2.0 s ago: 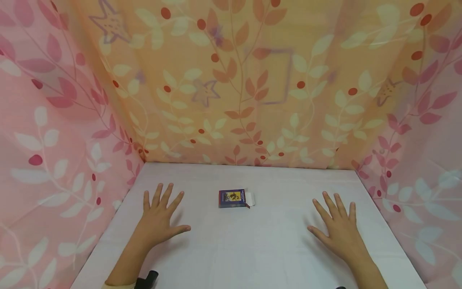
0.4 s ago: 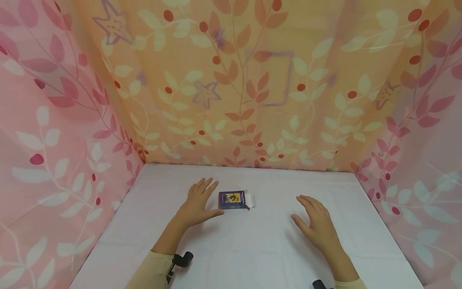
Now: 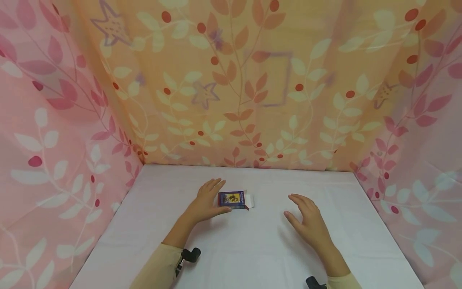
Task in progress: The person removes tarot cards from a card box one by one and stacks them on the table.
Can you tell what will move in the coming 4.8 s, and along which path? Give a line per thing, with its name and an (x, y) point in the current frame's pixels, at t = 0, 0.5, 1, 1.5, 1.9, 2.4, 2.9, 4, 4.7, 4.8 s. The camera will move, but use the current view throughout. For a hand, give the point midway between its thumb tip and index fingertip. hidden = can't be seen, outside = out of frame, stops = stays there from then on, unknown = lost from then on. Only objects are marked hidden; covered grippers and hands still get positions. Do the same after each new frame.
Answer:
purple tarot card box: (232, 200) (232, 200) (233, 199) (233, 199) (231, 197) (228, 202) (229, 209) (230, 218) stops
left hand: (227, 196) (232, 196) (233, 198) (233, 200) (231, 199) (227, 204) (228, 212) (230, 221) stops
right hand: (287, 207) (277, 205) (267, 203) (260, 203) (257, 204) (255, 205) (249, 211) (244, 217) stops

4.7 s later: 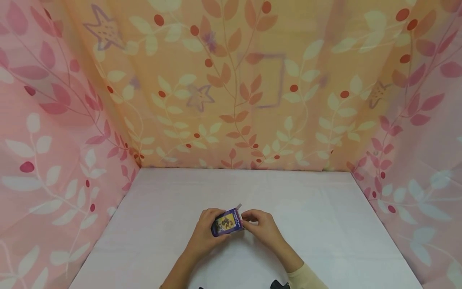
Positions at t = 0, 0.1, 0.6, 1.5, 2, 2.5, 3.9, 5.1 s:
tarot card with yellow and red picture: hidden hidden (241, 216) (240, 215) (242, 213) (243, 210) (263, 195) (261, 200)
right hand: (239, 221) (239, 221) (243, 219) (248, 215) (252, 210) (255, 206) (274, 185) (265, 187)

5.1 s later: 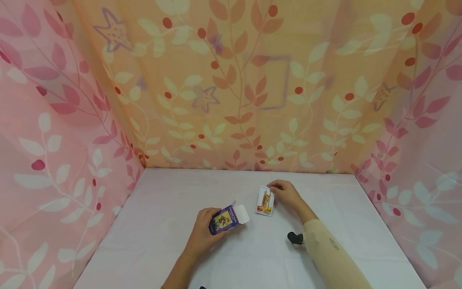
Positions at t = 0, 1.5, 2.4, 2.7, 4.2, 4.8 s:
right hand: (269, 188) (263, 192) (263, 192) (265, 191) (264, 206) (259, 212)

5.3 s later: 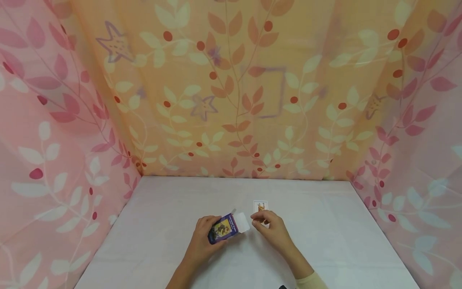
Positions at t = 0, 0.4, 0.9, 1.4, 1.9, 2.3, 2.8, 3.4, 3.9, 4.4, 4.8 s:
right hand: (251, 222) (248, 224) (243, 229) (240, 230) (241, 230) (241, 230) (243, 229) (244, 228) (247, 225) (251, 220) (254, 217)

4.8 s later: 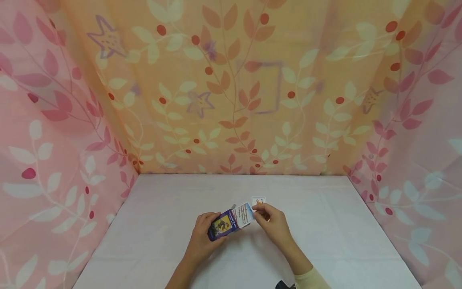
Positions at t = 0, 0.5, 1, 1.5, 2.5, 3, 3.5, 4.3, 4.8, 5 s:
white card with printed text: (243, 215) (246, 211) (249, 209) (254, 206) (261, 202) (262, 201) (260, 203) stops
right hand: (252, 213) (259, 208) (264, 203) (269, 199) (271, 191) (269, 188) (265, 190) (262, 193) stops

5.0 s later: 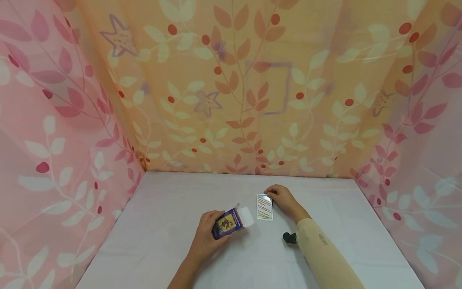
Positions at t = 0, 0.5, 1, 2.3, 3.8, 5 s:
right hand: (266, 194) (266, 195) (266, 196) (267, 196) (263, 210) (250, 220)

